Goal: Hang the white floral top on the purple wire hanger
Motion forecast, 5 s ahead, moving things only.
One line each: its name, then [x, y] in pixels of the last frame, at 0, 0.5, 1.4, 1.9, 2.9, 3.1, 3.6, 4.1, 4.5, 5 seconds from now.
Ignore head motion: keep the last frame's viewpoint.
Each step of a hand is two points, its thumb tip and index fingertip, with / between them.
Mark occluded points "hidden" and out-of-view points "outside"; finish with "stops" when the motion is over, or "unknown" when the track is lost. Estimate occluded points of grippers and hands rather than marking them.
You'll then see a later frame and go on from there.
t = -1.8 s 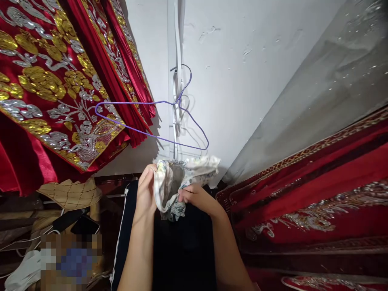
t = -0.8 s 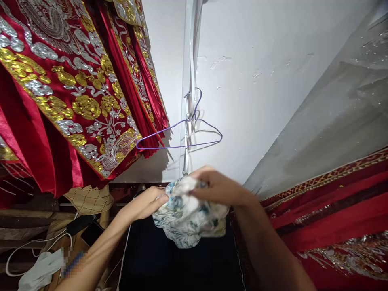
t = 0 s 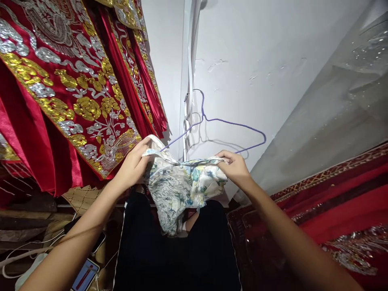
white floral top: [181, 188] [189, 181] [193, 176] [187, 176] [227, 183] [209, 211] [120, 241] [181, 169] [180, 176] [171, 177]
purple wire hanger: [209, 136] [206, 135] [195, 132] [192, 133] [182, 132] [165, 147] [164, 179] [190, 122] [185, 132] [185, 132]
left hand: [153, 154]/[157, 156] [164, 141]/[165, 143] unknown
right hand: [215, 163]/[213, 162] [235, 156]/[250, 133] [239, 141]/[235, 149] [253, 151]/[233, 150] unknown

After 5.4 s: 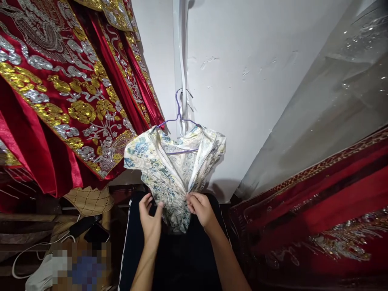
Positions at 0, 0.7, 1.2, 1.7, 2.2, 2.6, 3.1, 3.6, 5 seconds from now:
white floral top: [175, 171] [174, 167] [179, 176] [170, 169] [186, 174] [194, 180] [186, 211] [178, 186] [185, 163]
purple wire hanger: [178, 133] [178, 133] [178, 133] [178, 133] [178, 133] [178, 133] [178, 133] [178, 133] [161, 116]
left hand: [163, 201]/[153, 194] [189, 206]/[190, 211] [179, 141]/[182, 138] [115, 153]/[122, 155] [156, 181]/[159, 183] [175, 184]/[180, 184] [173, 202]/[167, 216] [140, 179]/[145, 181] [161, 118]/[155, 122]
right hand: [186, 194]/[189, 205] [184, 134]/[183, 142] [184, 139]/[179, 150] [182, 186]/[182, 198] [180, 205]/[183, 217] [182, 194]/[173, 188] [192, 188]/[191, 187] [196, 155]/[195, 157] [185, 127]/[181, 128]

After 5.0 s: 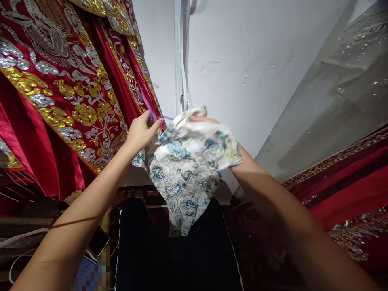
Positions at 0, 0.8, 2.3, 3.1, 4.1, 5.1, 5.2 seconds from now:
white floral top: [187, 166] [150, 198] [175, 173] [185, 165] [183, 171] [193, 182] [191, 185]
purple wire hanger: [164, 120] [180, 152] [189, 137] stops
left hand: [162, 121]/[156, 125] [160, 125]/[174, 134] [169, 200]/[162, 188] [186, 198]/[186, 201] [166, 131]/[168, 131] [165, 178]/[167, 181] [165, 176]/[168, 179]
right hand: [187, 131]/[182, 131] [198, 174]/[200, 142] [186, 197]/[185, 202] [187, 183]/[187, 194] [189, 165]/[188, 174] [200, 190]/[204, 201] [199, 187]/[200, 194]

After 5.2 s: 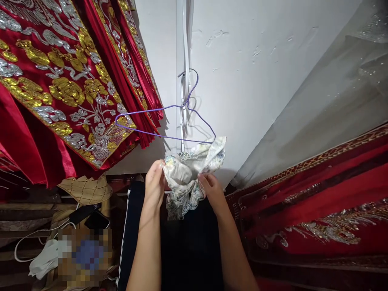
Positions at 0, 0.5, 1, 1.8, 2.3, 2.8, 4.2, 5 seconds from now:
white floral top: [190, 174] [190, 193] [180, 176] [194, 169] [197, 166] [191, 163] [175, 154] [175, 148]
purple wire hanger: [173, 121] [173, 121] [173, 121] [203, 120] [193, 120] [189, 119] [180, 107] [186, 97]
left hand: [163, 165]/[166, 168] [187, 180]/[190, 184] [155, 180]/[148, 184] [159, 126]/[165, 124] [151, 116]/[151, 118] [146, 122]/[150, 126] unknown
right hand: [199, 176]/[199, 183] [190, 165]/[190, 163] [202, 145]/[202, 146] [237, 143]/[247, 129] [247, 137]/[242, 140] [267, 128]/[236, 138] [198, 120]/[200, 96] [205, 113]/[211, 89]

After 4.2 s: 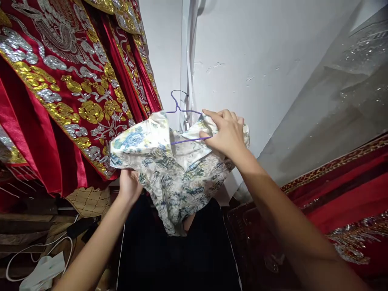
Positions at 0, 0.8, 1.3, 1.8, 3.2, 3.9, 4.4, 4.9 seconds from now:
white floral top: [179, 166] [179, 160] [180, 176] [172, 174] [176, 166] [181, 165] [195, 177] [194, 202]
purple wire hanger: [184, 124] [189, 115] [182, 136] stops
right hand: [200, 135]/[201, 115] [206, 129]/[211, 109] [199, 174]/[204, 160] [183, 194]/[186, 206] [189, 138]/[185, 147] [186, 171]/[185, 178] [197, 192]/[197, 203] [189, 193]/[180, 190]

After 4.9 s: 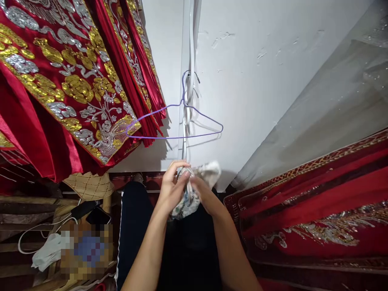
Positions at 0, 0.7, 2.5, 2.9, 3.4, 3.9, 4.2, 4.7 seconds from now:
white floral top: [193, 188] [179, 172] [197, 154] [200, 146] [160, 207] [183, 160] [185, 155] [179, 160]
purple wire hanger: [179, 120] [179, 120] [183, 113] [178, 105] [149, 123] [210, 117] [197, 114] [196, 123]
left hand: [188, 172]/[190, 166] [151, 175]/[147, 175] [160, 118]/[163, 117] [164, 113]/[163, 117] [159, 110]/[155, 136] [140, 131]/[158, 130] [173, 168]/[167, 155] [170, 183]/[167, 174]
right hand: [188, 179]/[178, 177] [202, 141]/[204, 145] [222, 127]/[209, 127] [272, 92]/[235, 97] [187, 172]/[188, 135] [219, 133]/[229, 105] [211, 133]/[214, 101] [199, 172]/[197, 179]

